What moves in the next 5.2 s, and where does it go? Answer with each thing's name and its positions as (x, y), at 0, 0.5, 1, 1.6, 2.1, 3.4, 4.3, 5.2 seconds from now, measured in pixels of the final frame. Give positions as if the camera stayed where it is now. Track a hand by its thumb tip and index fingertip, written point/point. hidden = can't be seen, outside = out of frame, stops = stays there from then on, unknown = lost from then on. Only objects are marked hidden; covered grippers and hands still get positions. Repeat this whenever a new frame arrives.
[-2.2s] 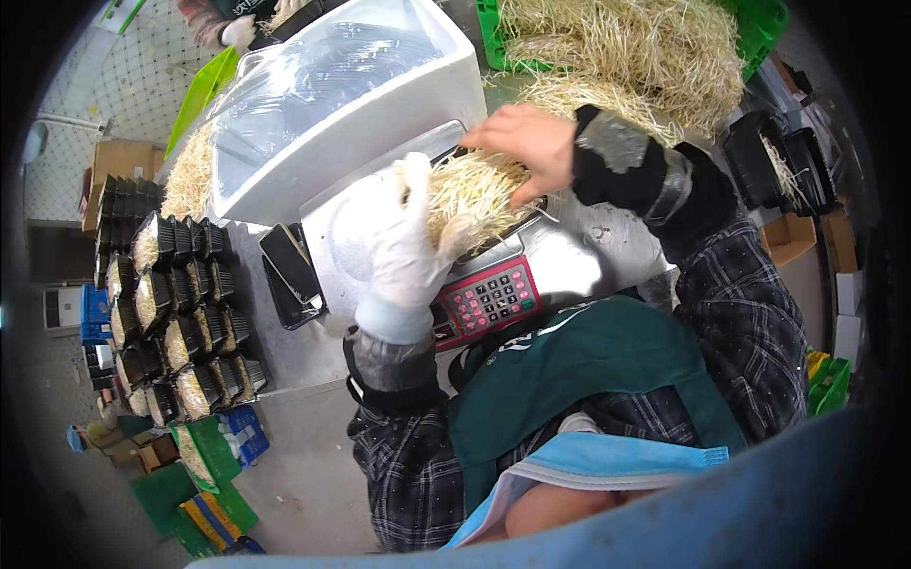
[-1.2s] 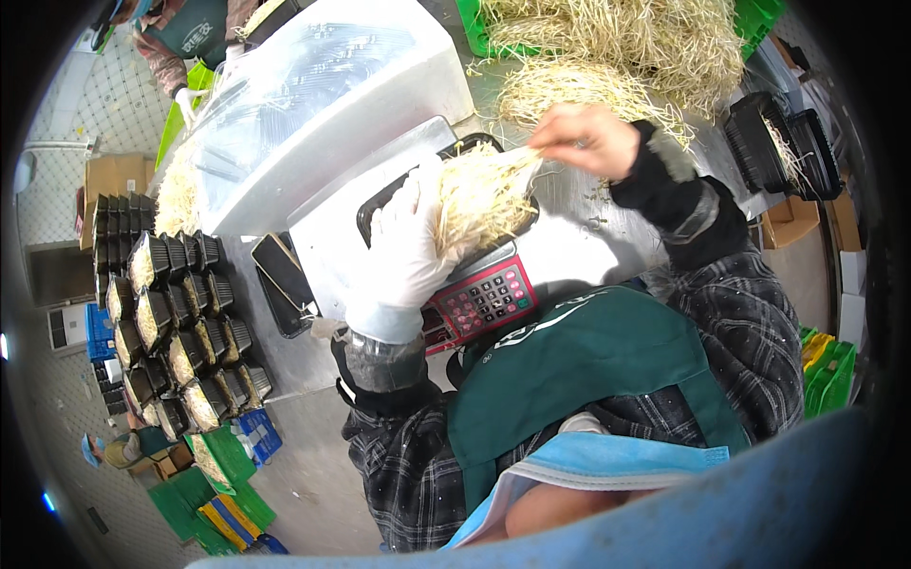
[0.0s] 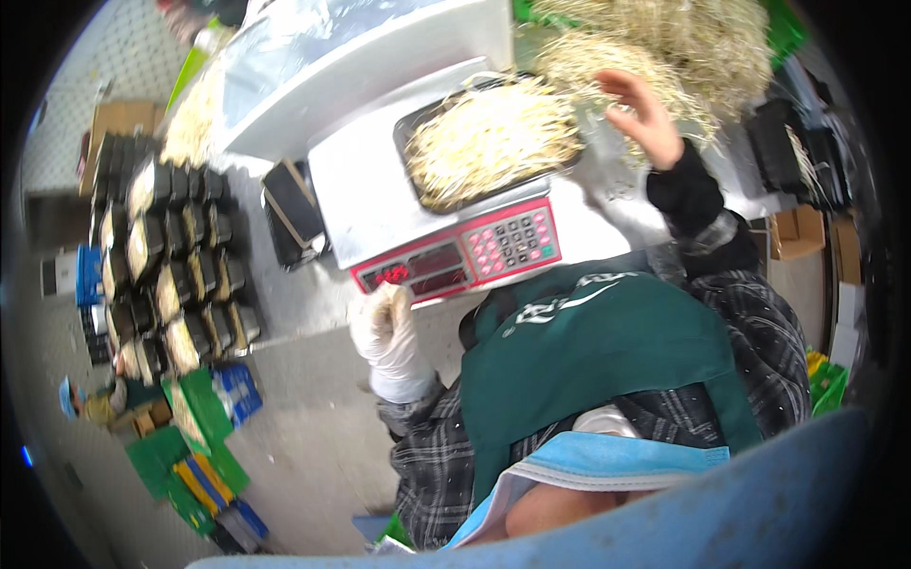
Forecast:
handful of bean sprouts: hidden hidden (585, 77) (655, 171) (626, 118) (621, 165) (630, 164) (631, 165)
left hand: (407, 291)/(405, 290) (510, 165)/(484, 93) (480, 110)/(443, 66) (601, 216)/(577, 171) (600, 196)/(596, 180) (593, 203)/(595, 183) (614, 193)/(625, 163) (609, 226)/(608, 175)
right hand: (606, 115)/(603, 73) (517, 158)/(508, 104) (578, 94)/(561, 57) (653, 174)/(644, 170) (649, 126)/(634, 88) (674, 188)/(664, 169) (665, 162)/(664, 156) (739, 183)/(742, 183)

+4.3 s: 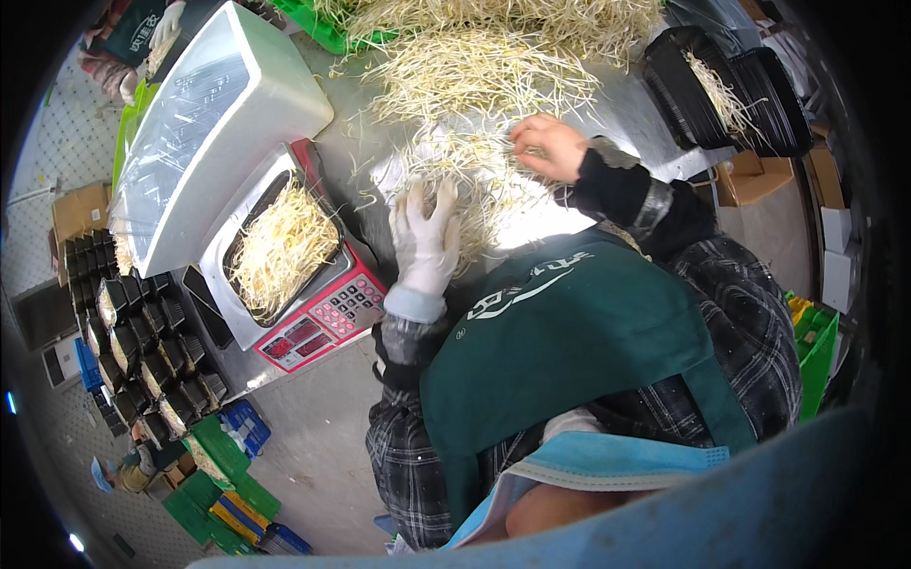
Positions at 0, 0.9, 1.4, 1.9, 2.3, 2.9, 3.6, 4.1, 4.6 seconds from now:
handful of bean sprouts: (470, 182) (473, 181) (490, 181) (469, 183) (461, 191) (460, 191) (463, 190) (494, 187) (482, 187)
left hand: (455, 221)/(455, 188) (464, 253)/(439, 207) (459, 193)/(445, 161) (482, 224)/(470, 190) (486, 241)/(480, 223) (494, 237)/(492, 218) (468, 228)/(465, 203) (455, 172)/(413, 146) (455, 193)/(432, 171)
right hand: (521, 161)/(520, 153) (620, 164)/(626, 162) (624, 204)/(654, 192) (497, 180)/(528, 157) (462, 164)/(465, 157) (456, 164)/(460, 157) (450, 137)/(455, 128) (609, 168)/(613, 168) (536, 113)/(525, 105)

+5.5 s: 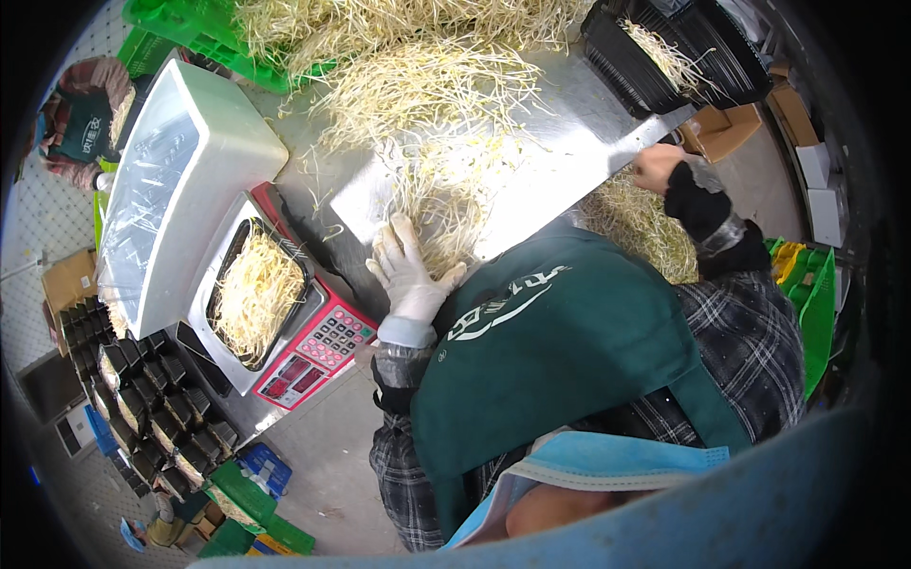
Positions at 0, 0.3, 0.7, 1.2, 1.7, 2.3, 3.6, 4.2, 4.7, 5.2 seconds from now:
handful of bean sprouts: (444, 202) (438, 190) (441, 196) (420, 177) (422, 167) (409, 182) (411, 173) (400, 181) (401, 184) (420, 154)
left hand: (456, 267)/(402, 218) (430, 243)/(394, 206) (433, 240)/(407, 206) (361, 232)/(352, 216) (389, 208)/(370, 186) (389, 222)/(352, 206) (361, 205)/(344, 189) (367, 206)/(351, 189) (364, 221)/(345, 203) (395, 197)/(377, 170)
right hand: (638, 179)/(639, 170) (462, 149)/(453, 126) (495, 185)/(473, 154) (491, 129)/(483, 113) (492, 135)/(469, 114) (553, 207)/(555, 200) (500, 142)/(488, 110) (498, 118)/(481, 96) (448, 193)/(445, 187) (499, 140)/(493, 110)

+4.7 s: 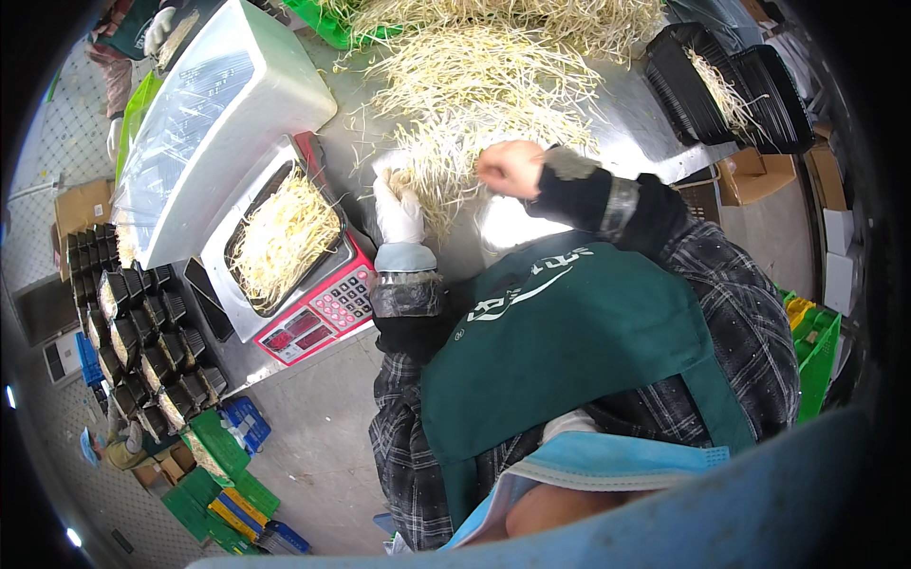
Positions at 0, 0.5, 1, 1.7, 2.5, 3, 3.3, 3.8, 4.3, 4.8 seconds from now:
handful of bean sprouts: (446, 159) (470, 134) (492, 176) (489, 149) (491, 198) (489, 161) (517, 128) (487, 182) (496, 130) (479, 109)
left hand: (401, 190)/(385, 169) (437, 171)/(425, 141) (472, 254)/(466, 187) (461, 162)/(464, 126) (500, 219)/(476, 159) (479, 186)/(464, 146) (447, 222)/(450, 200) (480, 229)/(458, 184) (481, 252)/(422, 208) (459, 236)/(438, 226)
right hand: (493, 177)/(490, 170) (549, 136)/(548, 107) (528, 137)/(517, 100) (527, 159)/(499, 118) (515, 224)/(493, 163) (527, 174)/(502, 145) (562, 127)/(545, 114) (510, 209)/(501, 144) (529, 154)/(514, 119) (520, 123)/(501, 93)

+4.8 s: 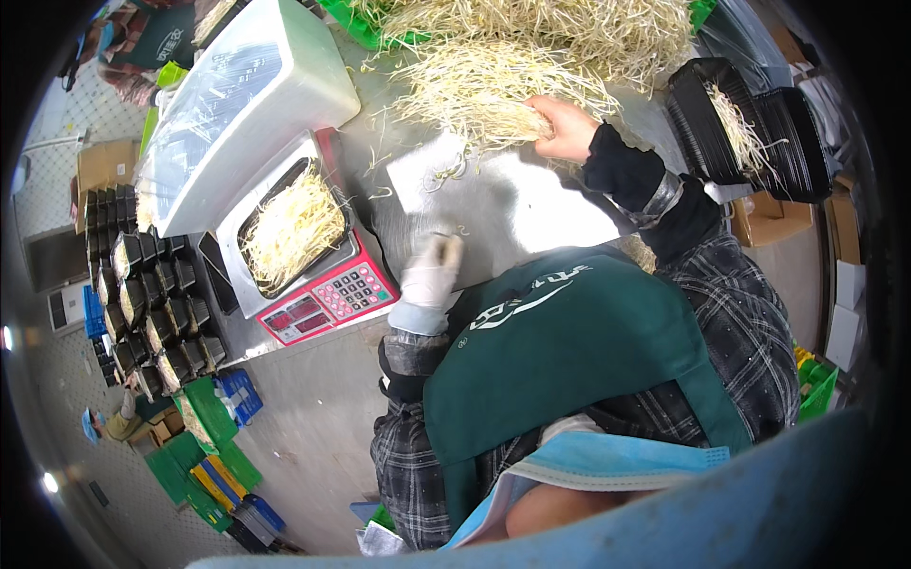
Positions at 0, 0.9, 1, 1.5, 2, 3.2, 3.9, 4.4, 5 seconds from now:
black plastic tray of bean sprouts: (293, 228) (293, 228) (293, 228) (300, 223) (289, 242) (292, 236) (295, 229) (281, 239) (263, 254)
handful of bean sprouts: (498, 124) (304, 219) (310, 211) hidden hidden hidden hidden hidden hidden
small bunch of bean sprouts: hidden hidden hidden (393, 168) (425, 195) stops
clear plastic lid: hidden hidden hidden hidden hidden hidden hidden (232, 91) (256, 94)
left hand: (464, 243)/(446, 230) (310, 240)/(257, 194) (315, 241)/(266, 194) (328, 252)/(275, 194) (263, 303)/(202, 276) (321, 259)/(270, 206) (329, 260)/(284, 203) (327, 266)/(274, 207) (260, 321)/(198, 274)
right hand: (536, 142)/(521, 111) (336, 204)/(295, 174) (352, 195)/(310, 161) (433, 151)/(395, 123) (448, 184)/(426, 142) (447, 166)/(439, 154) (312, 250)/(303, 200) (258, 103)/(264, 68) (271, 80)/(258, 68)

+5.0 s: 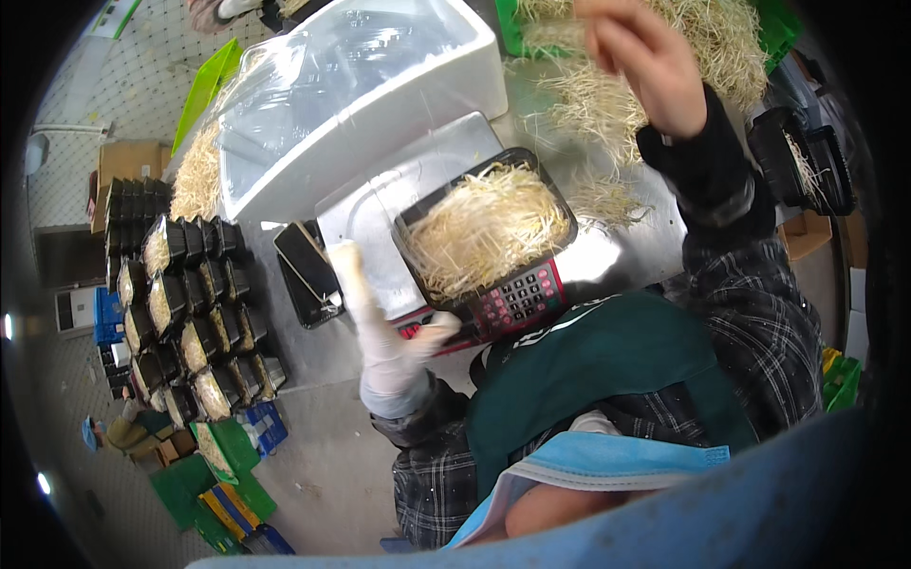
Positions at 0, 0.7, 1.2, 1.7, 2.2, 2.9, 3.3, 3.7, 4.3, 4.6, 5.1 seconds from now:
black plastic tray of bean sprouts: (484, 230) (492, 228) (464, 218) (458, 226) (453, 213) (442, 240) (233, 336) (174, 340) (172, 351) (172, 351) hidden
clear plastic lid: (548, 40) (491, 220) (464, 216) (456, 225) (453, 214) (437, 242) (228, 338) (170, 343) (168, 354) (168, 354) hidden
left hand: (462, 320)/(347, 250) (413, 219)/(398, 206) (381, 211)/(379, 209) (426, 276)/(441, 277) (422, 277)/(431, 262) (451, 280)/(468, 272) (248, 361)/(253, 350) (179, 357)/(193, 360) (204, 398)/(213, 404) (212, 399)/(219, 397) (289, 337)/(286, 331)
right hand: (587, 36)/(563, 16) (513, 146)/(511, 141) (476, 160)/(479, 136) (484, 176)/(473, 136) (475, 153)/(493, 125) (424, 200)/(434, 169) (555, 200)/(541, 173) (590, 202)/(583, 180) (610, 220)/(605, 198) (615, 228)/(611, 207) (784, 166)/(796, 161)

